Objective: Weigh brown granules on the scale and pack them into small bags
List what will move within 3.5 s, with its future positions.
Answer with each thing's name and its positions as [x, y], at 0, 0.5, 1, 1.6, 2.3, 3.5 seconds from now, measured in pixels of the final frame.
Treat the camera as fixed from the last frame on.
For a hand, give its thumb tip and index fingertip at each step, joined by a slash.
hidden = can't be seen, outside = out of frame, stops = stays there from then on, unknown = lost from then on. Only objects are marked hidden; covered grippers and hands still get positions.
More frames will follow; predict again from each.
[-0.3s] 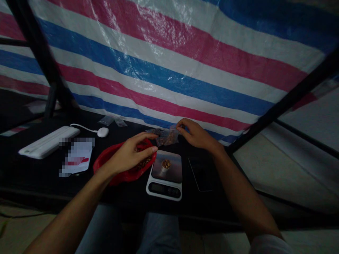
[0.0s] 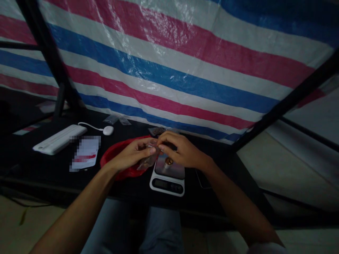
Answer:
small clear cup: [168, 164] [169, 163] [169, 157] [162, 150] [170, 157] hidden
small clear zip bag: [149, 157] [156, 161] [159, 159] [156, 155] [156, 155] [157, 159]
left hand: [158, 149]/[161, 148] [159, 166]/[161, 155] [165, 166]/[165, 153] [161, 159]/[161, 146] [160, 159]/[156, 151] [152, 149]/[154, 151]
right hand: [160, 147]/[157, 148] [172, 170]/[170, 158] [171, 163]/[167, 156] [161, 156]/[157, 153] [160, 162]/[161, 159] [163, 153]/[164, 155]

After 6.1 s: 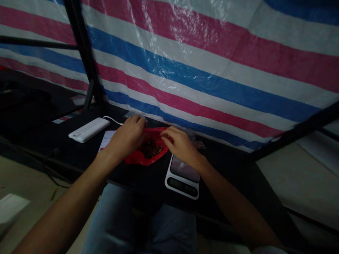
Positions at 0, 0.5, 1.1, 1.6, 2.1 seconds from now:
left hand: [145, 134]/[145, 129] [150, 152]/[152, 149] [151, 153]/[154, 152] [151, 156]/[155, 155] [154, 150]/[159, 151]
right hand: [162, 139]/[159, 136] [156, 151]/[153, 151] [165, 144]/[163, 147] [187, 158]/[184, 160] [185, 161]/[182, 161]

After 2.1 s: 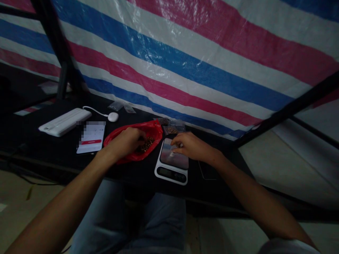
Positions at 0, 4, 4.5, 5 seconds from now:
left hand: [142, 141]/[148, 142] [138, 146]/[144, 145] [141, 145]/[145, 147] [160, 144]/[164, 146]
right hand: [174, 150]/[171, 151] [172, 142]/[170, 144] [174, 152]/[171, 152] [176, 151]/[172, 152]

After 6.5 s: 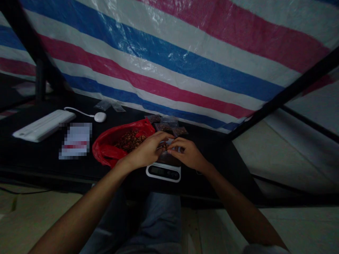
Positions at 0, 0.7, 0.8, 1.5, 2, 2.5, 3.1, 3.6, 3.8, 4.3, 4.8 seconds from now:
left hand: [163, 148]/[174, 140] [163, 144]/[171, 130] [163, 144]/[172, 131] [146, 141]/[151, 142] [138, 144]/[143, 145] [141, 141]/[143, 143] [170, 145]/[172, 146] [169, 146]/[171, 145] [168, 144]/[171, 142] [164, 141]/[167, 140] [151, 141]/[155, 142]
right hand: [169, 151]/[167, 151] [165, 143]/[163, 145] [166, 144]/[162, 146] [158, 140]/[156, 141] [167, 145]/[165, 147] [175, 133]/[172, 134] [177, 133]/[175, 134] [176, 135]/[174, 136] [176, 136]/[173, 137] [183, 128]/[180, 128] [174, 119]/[173, 120]

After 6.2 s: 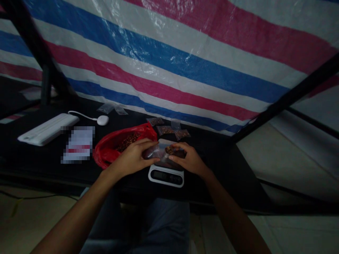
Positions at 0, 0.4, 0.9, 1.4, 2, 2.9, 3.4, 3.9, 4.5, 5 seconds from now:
small clear cup: [168, 152] [169, 146] [164, 140] [171, 132] hidden hidden hidden hidden hidden [166, 147]
small clear zip bag: [156, 152] [159, 148] [156, 144] [153, 139] [159, 148] [166, 134] [174, 126] [172, 128] [172, 128] hidden
left hand: [160, 159]/[161, 144] [165, 155]/[165, 140] [163, 150]/[162, 133] [155, 144]/[154, 129] [157, 154]/[151, 129] [150, 148]/[150, 134] [133, 152]/[138, 145] unknown
right hand: [170, 156]/[169, 148] [170, 152]/[168, 144] [165, 147]/[161, 143] [167, 140]/[158, 130] [173, 148]/[169, 143] [174, 126]/[172, 128] [178, 118]/[174, 120] [141, 153]/[140, 153] [144, 145]/[142, 147] [169, 144]/[168, 148]

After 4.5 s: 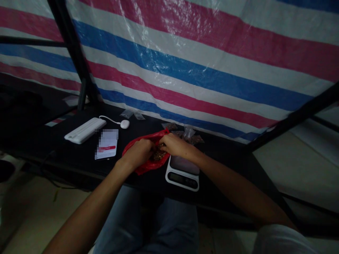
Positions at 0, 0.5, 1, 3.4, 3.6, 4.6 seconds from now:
small clear cup: hidden [183, 151] [181, 152] [180, 154] [180, 154] [178, 157]
left hand: [151, 151]/[156, 155] [157, 154]/[161, 153] [158, 154]/[162, 154] unknown
right hand: [162, 148]/[160, 150] [186, 149]/[185, 152] [182, 151]/[182, 151] [183, 151]/[181, 153] [183, 153]/[180, 154] [167, 149]/[164, 150]

